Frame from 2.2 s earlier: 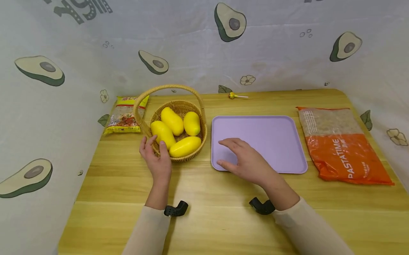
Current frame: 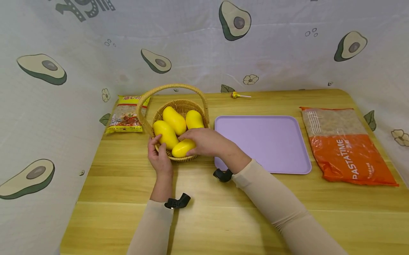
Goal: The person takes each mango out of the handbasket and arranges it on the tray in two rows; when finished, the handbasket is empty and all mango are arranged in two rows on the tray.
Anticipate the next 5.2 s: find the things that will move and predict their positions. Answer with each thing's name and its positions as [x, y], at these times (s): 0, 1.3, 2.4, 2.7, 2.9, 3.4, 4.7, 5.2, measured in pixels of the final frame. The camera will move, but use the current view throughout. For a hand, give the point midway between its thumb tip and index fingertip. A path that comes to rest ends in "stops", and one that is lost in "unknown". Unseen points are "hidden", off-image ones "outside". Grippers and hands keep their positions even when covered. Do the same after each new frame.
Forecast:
yellow mango: [185, 147] [186, 134] [247, 125] [249, 131] [251, 133] [255, 130] [223, 119] [223, 120]
right hand: [190, 148] [193, 134] [256, 124] [259, 127] [266, 126] [266, 123] [232, 111] [232, 112]

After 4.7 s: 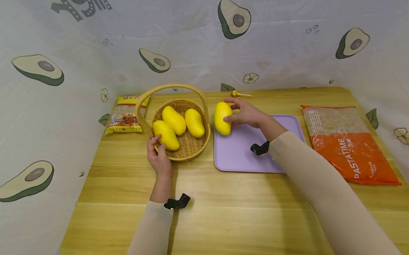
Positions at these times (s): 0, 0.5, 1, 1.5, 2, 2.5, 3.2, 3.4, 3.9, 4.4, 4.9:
right hand: [232, 110] [232, 112] [231, 111] [231, 111] [233, 110] [240, 107] [218, 138] [202, 143] [175, 131] [169, 130] [167, 127]

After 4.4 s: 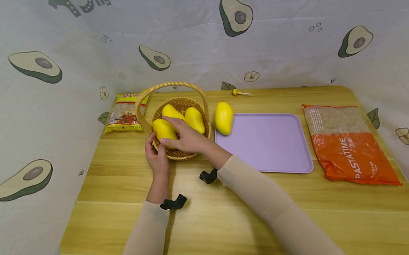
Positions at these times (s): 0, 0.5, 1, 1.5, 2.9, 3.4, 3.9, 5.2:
yellow mango: [165, 132] [164, 132] [164, 133] [165, 133] [179, 138] [204, 147] [233, 127] [276, 111]
right hand: [169, 129] [168, 126] [168, 125] [170, 126] [183, 136] [210, 144] [249, 120] [288, 104]

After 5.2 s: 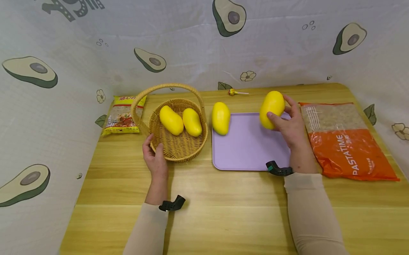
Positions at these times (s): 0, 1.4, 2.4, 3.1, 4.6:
yellow mango: [272, 110] [276, 118] stops
right hand: [284, 103] [290, 113] [291, 112] [293, 101] [175, 124]

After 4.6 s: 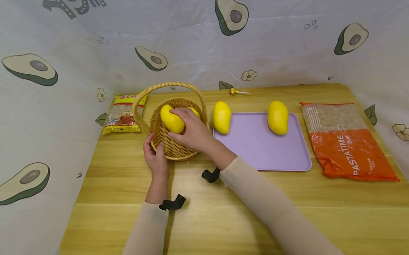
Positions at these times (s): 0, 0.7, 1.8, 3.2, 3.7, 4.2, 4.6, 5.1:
yellow mango: [172, 119] [169, 118] [169, 118] [166, 113] [175, 124] [196, 143] [214, 139] [240, 122]
right hand: [176, 123] [172, 119] [174, 121] [171, 116] [181, 126] [204, 142] [224, 141] [253, 118]

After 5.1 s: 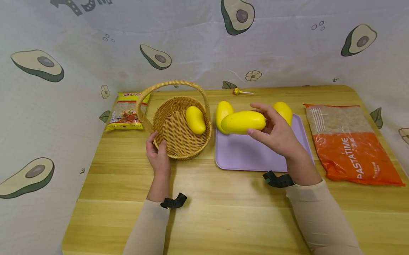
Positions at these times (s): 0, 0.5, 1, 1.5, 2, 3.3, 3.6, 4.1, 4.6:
yellow mango: [243, 123] [241, 126] [236, 133] [229, 141] [226, 146] [225, 151] stops
right hand: [257, 119] [256, 121] [247, 120] [238, 124] [233, 133] [232, 139] [232, 139] [231, 139] [240, 131]

